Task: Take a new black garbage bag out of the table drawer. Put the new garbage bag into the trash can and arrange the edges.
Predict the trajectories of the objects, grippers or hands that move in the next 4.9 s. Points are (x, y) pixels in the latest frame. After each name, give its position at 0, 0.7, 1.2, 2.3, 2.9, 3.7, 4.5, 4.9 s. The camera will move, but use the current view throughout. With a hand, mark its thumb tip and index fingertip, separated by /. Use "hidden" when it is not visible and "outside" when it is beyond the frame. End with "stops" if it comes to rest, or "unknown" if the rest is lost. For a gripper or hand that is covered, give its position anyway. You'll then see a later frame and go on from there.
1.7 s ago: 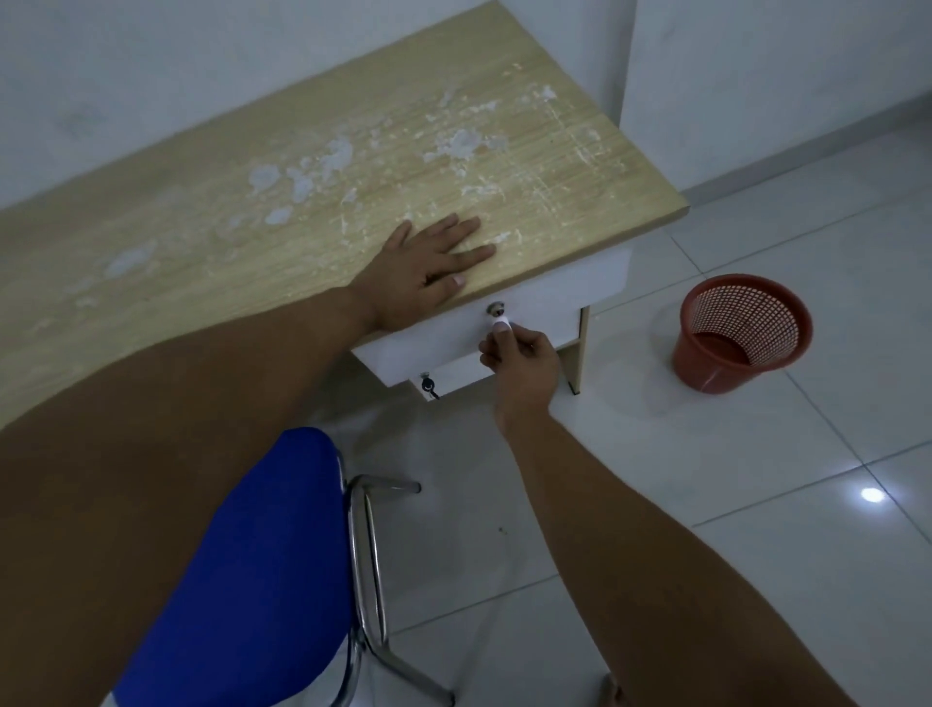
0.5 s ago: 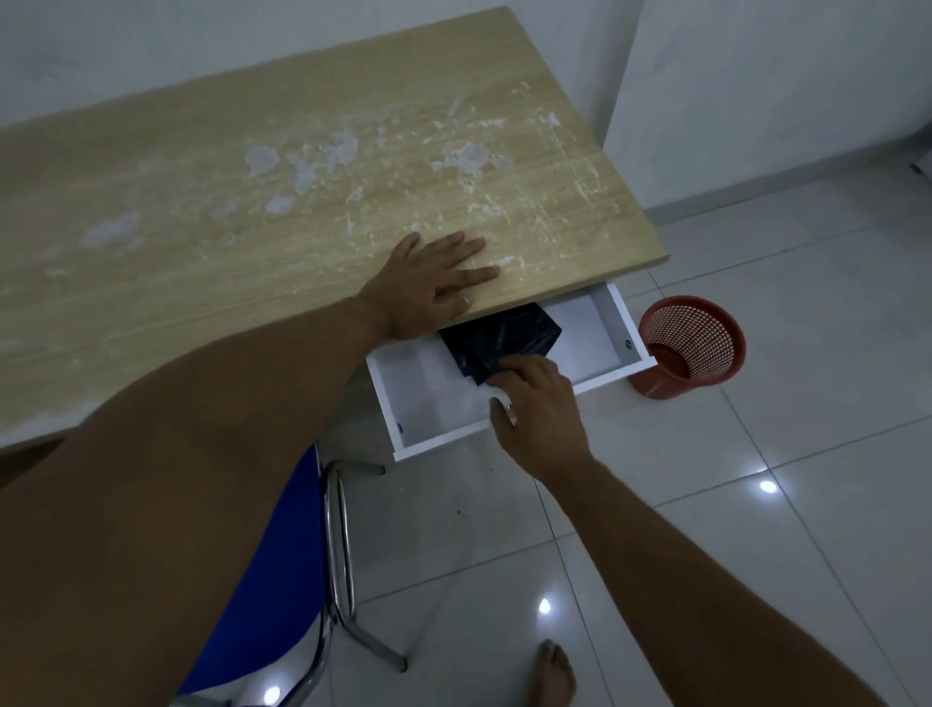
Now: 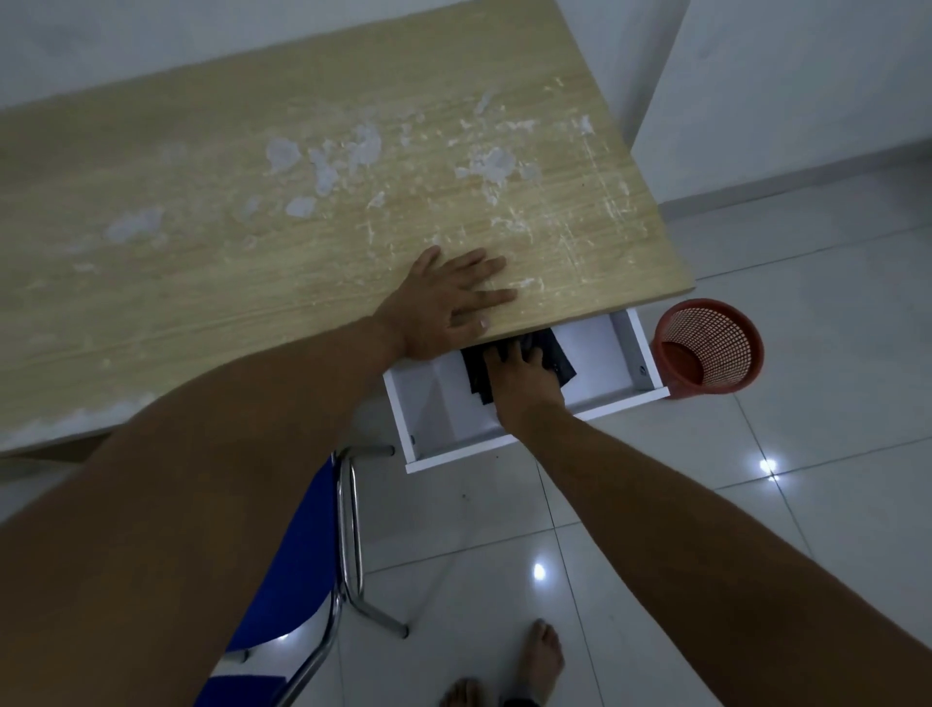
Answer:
white table drawer: (521, 401) (521, 401) (521, 401) (524, 394) (516, 360) (502, 345) (517, 327) (524, 319)
black garbage bag: (517, 364) (527, 356) (543, 241) (558, 241) (558, 241) (558, 241) (616, 282) (800, 297)
left hand: (485, 318)/(510, 287) (486, 316)/(509, 288) (479, 316)/(492, 264) (480, 311)/(488, 259) (470, 295)/(487, 259) (471, 296)/(486, 261) (507, 285)/(506, 264) (834, 246)/(776, 263)
right hand: (509, 401)/(497, 348) (552, 335)/(552, 328) (530, 276)/(543, 232) (549, 445)/(561, 433) (514, 382)/(518, 383) (528, 348)/(523, 347) (645, 319)/(642, 302) (835, 318)/(834, 307)

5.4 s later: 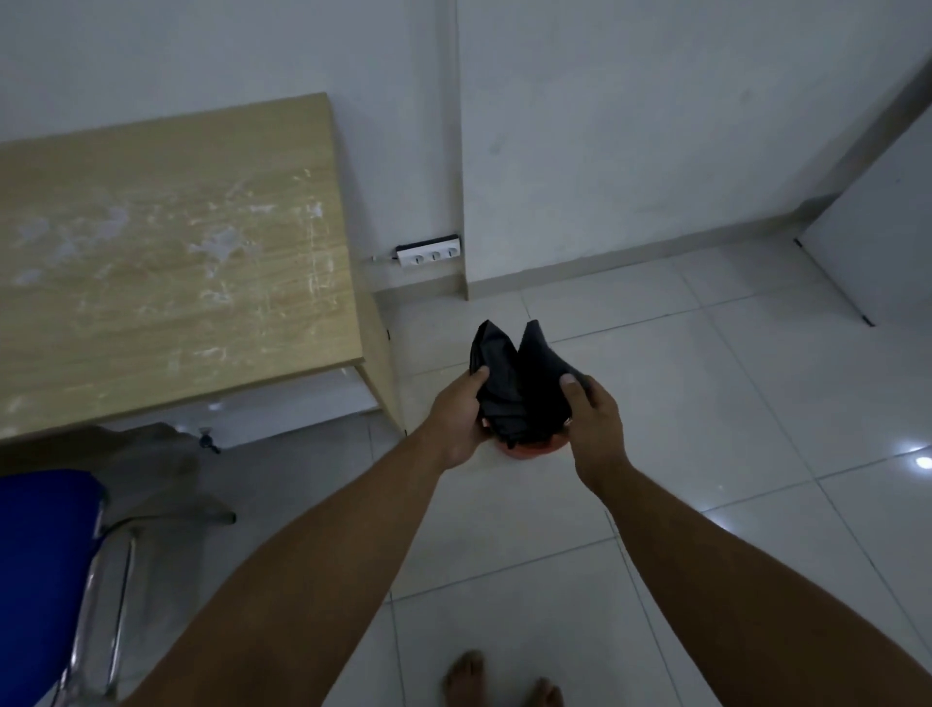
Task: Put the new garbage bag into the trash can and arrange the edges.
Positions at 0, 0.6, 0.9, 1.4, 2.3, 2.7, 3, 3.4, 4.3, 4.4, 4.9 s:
black garbage bag: (521, 385) (519, 408) (514, 410) (534, 396) (538, 408) (529, 411) (536, 405) (543, 390) (551, 417) (554, 410) (551, 393)
left hand: (488, 369)/(505, 367) (482, 399)/(494, 393) (488, 399)/(501, 393) (517, 380)/(526, 379) (520, 380)/(522, 380) (505, 388)/(509, 390) (521, 374)/(519, 372) (521, 377)/(521, 371) (537, 381)/(537, 383) (531, 381)/(533, 381) (487, 392)/(497, 388)
right hand: (563, 376)/(551, 373) (570, 416)/(571, 404) (554, 417)/(549, 413) (555, 387)/(555, 393) (549, 385)/(535, 391) (555, 375)/(555, 377) (529, 392)/(528, 386) (577, 342)/(570, 347) (544, 382)/(542, 382) (558, 370)/(556, 369) (601, 378)/(588, 367)

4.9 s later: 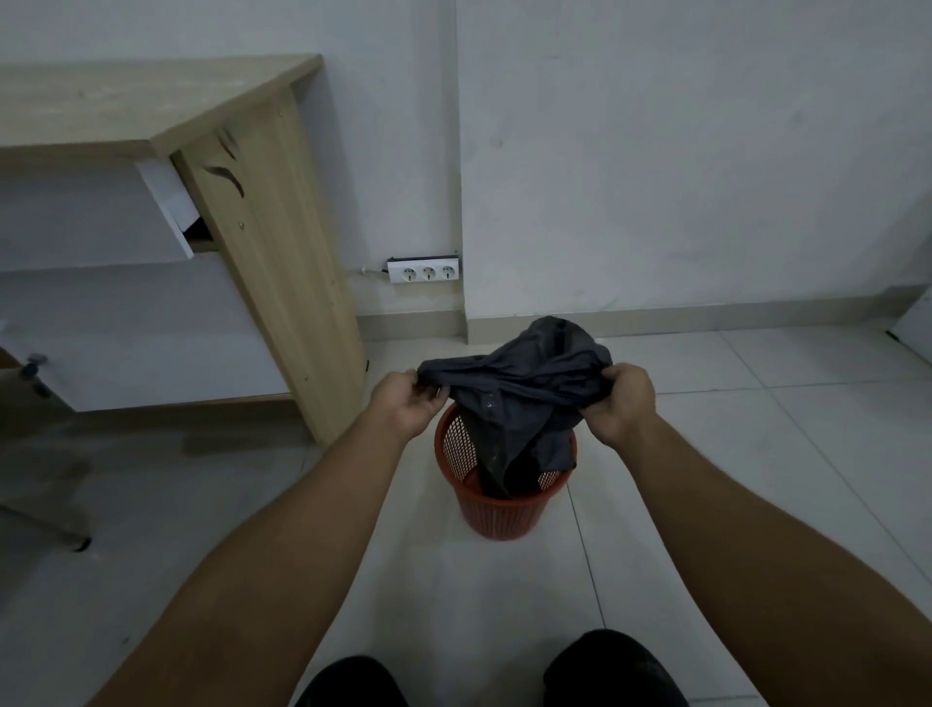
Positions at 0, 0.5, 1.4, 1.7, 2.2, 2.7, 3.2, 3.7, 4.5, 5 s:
black garbage bag: (518, 396) (511, 404) (505, 409) (500, 424) (507, 447) (499, 444) (502, 452) (500, 454) (499, 465) (493, 461)
left hand: (424, 377)/(436, 370) (458, 396)/(452, 412) (447, 408)/(478, 425) (425, 430)/(446, 442) (429, 475)/(431, 465) (435, 446)/(449, 438) (463, 385)/(460, 385) (437, 386)/(436, 384) (458, 379)/(453, 385) (459, 396)/(447, 419)
right hand: (594, 379)/(576, 363) (544, 353)/(552, 351) (506, 506)/(497, 454) (529, 498)/(517, 485) (567, 475)/(577, 491) (569, 423)/(569, 416) (557, 404)/(552, 407) (545, 395)/(542, 404) (537, 396)/(539, 406) (502, 384)/(509, 394)

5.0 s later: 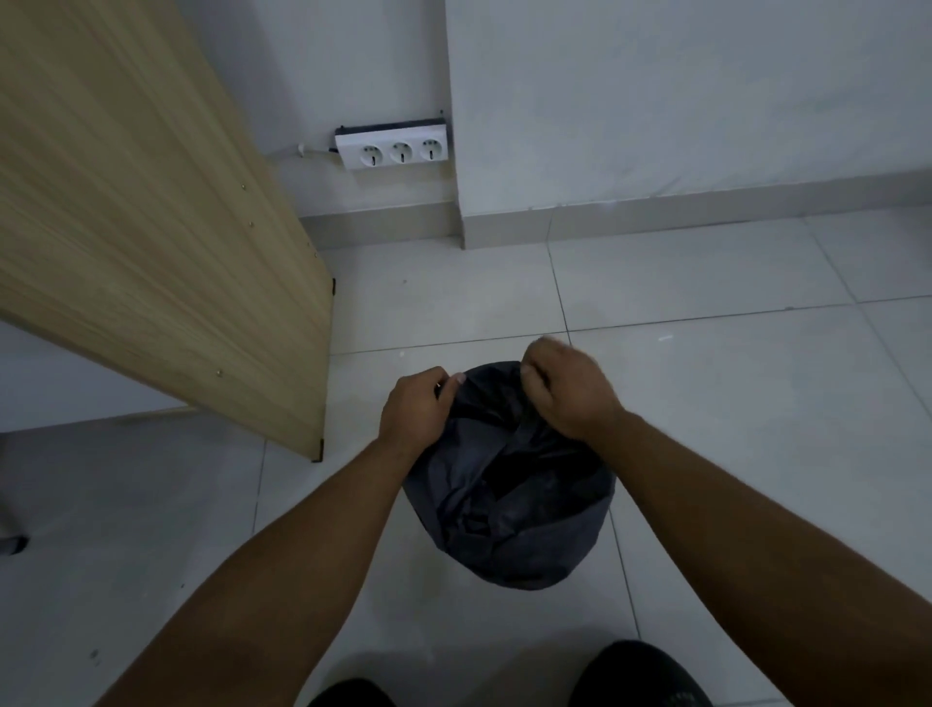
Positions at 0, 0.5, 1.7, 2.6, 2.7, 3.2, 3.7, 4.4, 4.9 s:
black garbage bag: (510, 478) (509, 478) (515, 471) (528, 496) (532, 500) (522, 488) (538, 501) (507, 448) (506, 430)
red mesh trash can: hidden (507, 470) (512, 455) (522, 451) (524, 452) (514, 445) (532, 469) (500, 420) (490, 399)
left hand: (458, 372)/(443, 405) (481, 409)/(439, 420) (440, 429)/(431, 436) (440, 469)/(426, 501) (447, 477)/(431, 510) (437, 469)/(425, 505) (435, 462)/(436, 502) (406, 414)/(425, 441) (425, 476)/(423, 445)
right hand: (523, 368)/(533, 379) (484, 494)/(498, 424) (488, 535)/(517, 473) (490, 523)/(498, 520) (460, 521)/(456, 521) (448, 535)/(453, 512) (574, 413)/(511, 400) (434, 488)/(465, 462) (537, 516)/(599, 452)

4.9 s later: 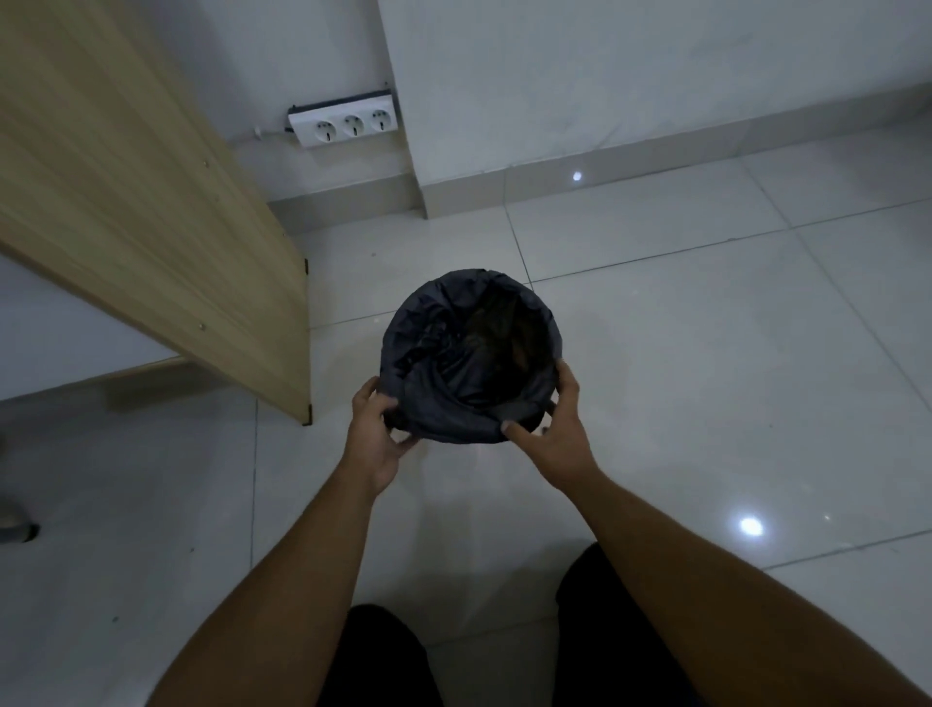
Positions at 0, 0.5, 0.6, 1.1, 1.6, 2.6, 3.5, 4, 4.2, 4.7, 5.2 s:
black garbage bag: (470, 356) (459, 358) (452, 354) (468, 331) (457, 326) (445, 325) (436, 328) (443, 334) (443, 340) (470, 368) (483, 362)
red mesh trash can: (470, 364) (466, 373) (466, 380) (477, 406) (472, 403) (480, 401) (483, 404) (486, 414) (492, 418) (478, 395) (486, 380)
left hand: (402, 404)/(400, 382) (454, 449)/(463, 401) (446, 440)/(457, 417) (460, 370)/(462, 357) (478, 366)/(490, 333) (480, 349)/(490, 325) (472, 352)/(481, 326) (486, 365)/(499, 340) (496, 378)/(503, 346) (394, 406)/(395, 397) (443, 437)/(417, 398)
right hand: (504, 423)/(555, 365) (498, 434)/(528, 397) (495, 426)/(513, 402) (513, 376)/(526, 373) (519, 362)/(521, 357) (511, 348)/(502, 337) (503, 349)/(489, 346) (500, 334)/(497, 351) (508, 346)/(493, 352) (554, 350)/(551, 371) (534, 397)/(561, 403)

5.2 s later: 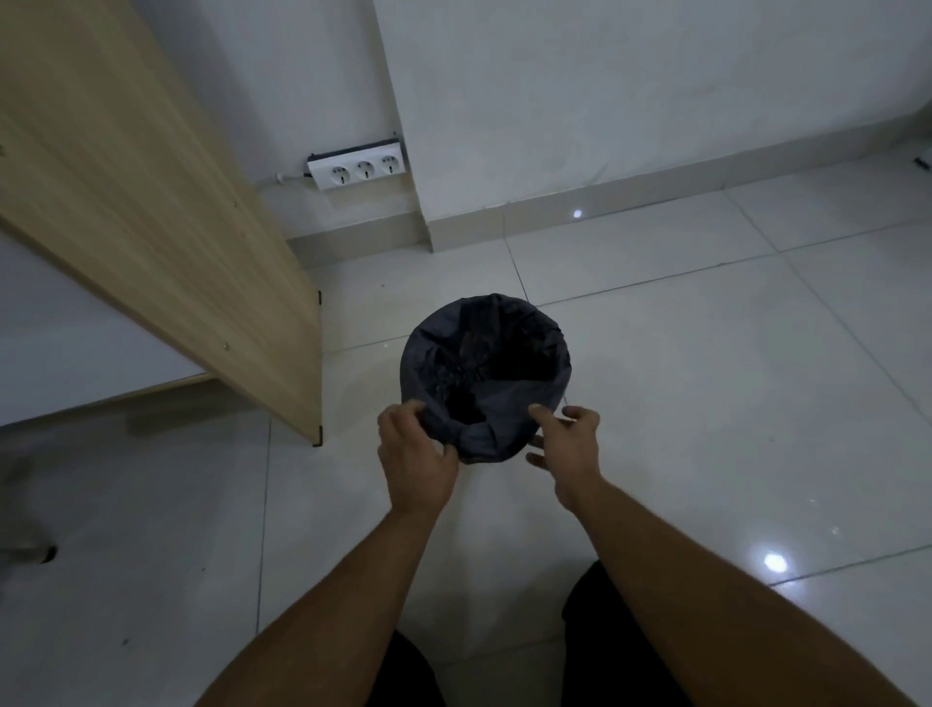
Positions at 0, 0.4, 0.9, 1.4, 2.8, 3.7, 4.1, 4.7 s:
black garbage bag: (485, 376) (486, 361) (468, 353) (478, 343) (482, 325) (479, 328) (478, 327) (481, 335)
red mesh trash can: (488, 394) (493, 389) (492, 408) (497, 406) (497, 395) (496, 398) (500, 397) (508, 404)
left hand: (448, 449)/(423, 411) (467, 430)/(473, 417) (499, 398)/(495, 375) (498, 393)/(515, 342) (503, 369)/(528, 335) (509, 366)/(528, 337) (505, 370)/(524, 340) (518, 377)/(532, 330)
right hand: (533, 408)/(560, 414) (514, 409)/(558, 387) (522, 385)/(537, 376) (540, 384)/(540, 383) (532, 365)/(528, 363) (515, 377)/(525, 354) (527, 364)/(519, 373) (526, 344)/(526, 363)

